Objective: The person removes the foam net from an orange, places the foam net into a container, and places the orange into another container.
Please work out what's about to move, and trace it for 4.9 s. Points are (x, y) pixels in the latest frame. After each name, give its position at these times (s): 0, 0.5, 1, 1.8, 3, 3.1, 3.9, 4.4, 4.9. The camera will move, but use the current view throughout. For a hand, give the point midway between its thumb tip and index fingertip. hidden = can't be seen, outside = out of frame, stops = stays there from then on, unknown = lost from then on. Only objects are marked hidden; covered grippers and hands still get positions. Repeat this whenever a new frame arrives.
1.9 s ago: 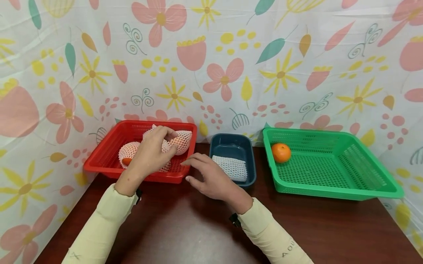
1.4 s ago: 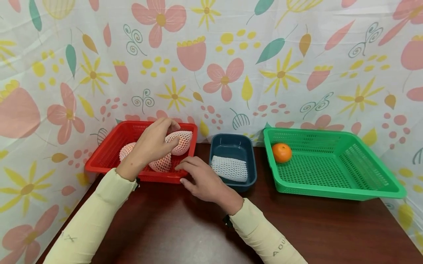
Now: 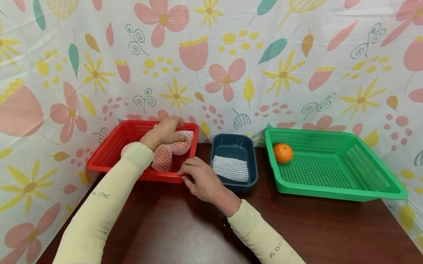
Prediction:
orange: (181, 144) (181, 144) (181, 144) (181, 144) (182, 139) (182, 138) (182, 135) (184, 133) (189, 135)
white foam net: (183, 142) (183, 142) (184, 142) (184, 142) (185, 136) (185, 136) (185, 134) (186, 132) (192, 133)
left hand: (191, 132) (191, 139) (188, 141) (188, 141) (188, 134) (189, 134) (188, 133) (189, 131) (195, 134)

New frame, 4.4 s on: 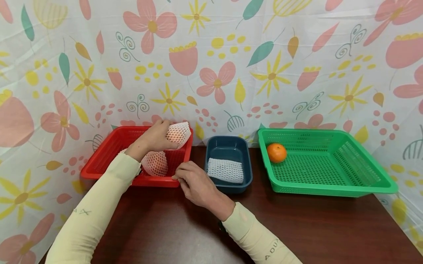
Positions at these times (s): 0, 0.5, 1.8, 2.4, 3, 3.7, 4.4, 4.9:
orange: (176, 136) (181, 138) (184, 140) (195, 150) (202, 155) (205, 162) stops
white foam net: (178, 135) (183, 136) (186, 138) (196, 148) (203, 155) (209, 162) stops
left hand: (182, 134) (188, 137) (192, 139) (203, 149) (209, 157) (213, 161) stops
right hand: (182, 181) (183, 181) (183, 179) (183, 181) (192, 175) (218, 163) (238, 154) (240, 159)

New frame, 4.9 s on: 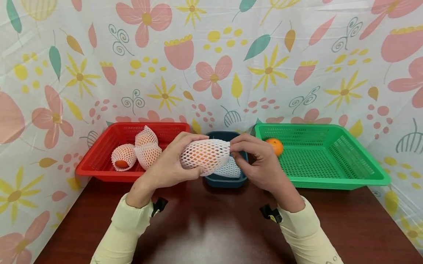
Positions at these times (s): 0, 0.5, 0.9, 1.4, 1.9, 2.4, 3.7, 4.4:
orange: (202, 157) (203, 156) (208, 156) (215, 156) (217, 157) (224, 155) (254, 141) (270, 133)
white foam net: (206, 157) (208, 156) (210, 157) (213, 158) (214, 158) (215, 155) (220, 151) (227, 163)
left hand: (213, 155) (214, 156) (218, 156) (219, 157) (219, 157) (213, 155) (217, 157) (225, 163)
right hand: (237, 155) (228, 158) (225, 160) (223, 161) (226, 161) (231, 158) (258, 141) (276, 134)

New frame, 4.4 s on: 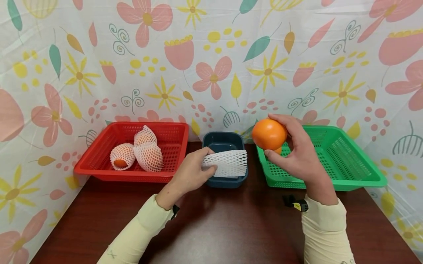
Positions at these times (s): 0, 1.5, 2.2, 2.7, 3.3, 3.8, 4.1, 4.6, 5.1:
orange: (269, 134) (296, 129) (300, 122) (299, 119) (292, 128) (289, 135) (288, 136) (286, 142) (288, 146)
left hand: (223, 163) (221, 159) (227, 162) (228, 167) (220, 160) (208, 153) (199, 148) (196, 148) (195, 149)
right hand: (274, 135) (298, 127) (301, 120) (301, 117) (296, 128) (294, 135) (294, 137) (293, 143) (293, 146)

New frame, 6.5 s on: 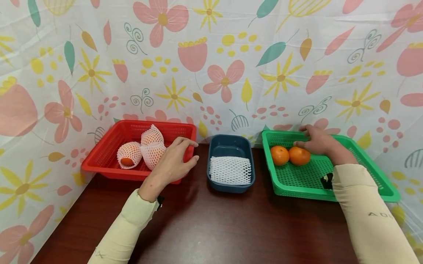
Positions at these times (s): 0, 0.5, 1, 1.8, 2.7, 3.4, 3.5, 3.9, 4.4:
left hand: (205, 152) (206, 150) (203, 147) (196, 149) (177, 147) (168, 145) (167, 145) (165, 147) (163, 149)
right hand: (304, 136) (293, 127) (277, 133) (239, 150) (220, 155) (207, 159) (204, 160) (197, 164) (188, 170)

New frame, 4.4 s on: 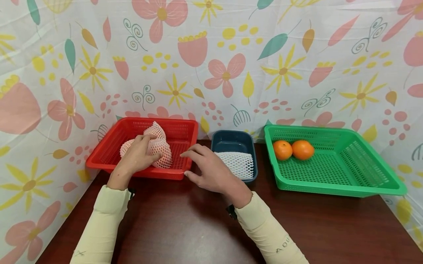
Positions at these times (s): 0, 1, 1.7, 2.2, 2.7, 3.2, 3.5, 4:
orange wrapped in white foam net: (159, 154) (159, 154) (159, 153) (159, 153) (159, 153) (158, 151) (157, 149) (156, 146)

